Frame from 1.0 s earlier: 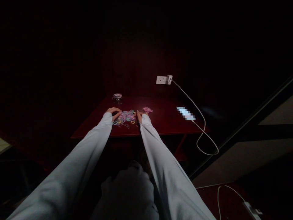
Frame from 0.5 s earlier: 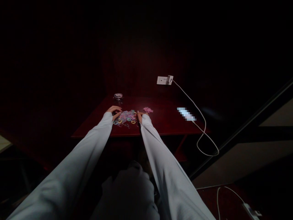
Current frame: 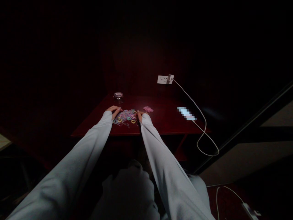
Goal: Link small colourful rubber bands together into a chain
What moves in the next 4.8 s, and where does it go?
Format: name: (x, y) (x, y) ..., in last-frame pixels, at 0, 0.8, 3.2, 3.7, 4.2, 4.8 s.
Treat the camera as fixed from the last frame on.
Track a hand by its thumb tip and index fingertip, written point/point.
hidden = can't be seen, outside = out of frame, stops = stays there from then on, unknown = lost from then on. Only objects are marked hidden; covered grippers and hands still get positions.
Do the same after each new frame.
left hand: (120, 108)/(122, 111) (125, 117)/(124, 113) (130, 117)/(129, 112) (126, 110)/(124, 109) (127, 110)/(125, 110) (126, 111)/(129, 110)
right hand: (136, 109)/(134, 115) (136, 109)/(134, 114) (136, 109)/(134, 114) (136, 109)/(134, 115) (136, 113)/(134, 114) (133, 117)/(132, 116)

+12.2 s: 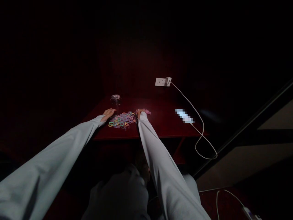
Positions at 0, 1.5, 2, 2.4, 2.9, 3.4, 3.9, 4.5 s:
right hand: (137, 108)/(136, 114) (127, 106)/(127, 112) (132, 109)/(131, 114) (129, 110)/(129, 115) stops

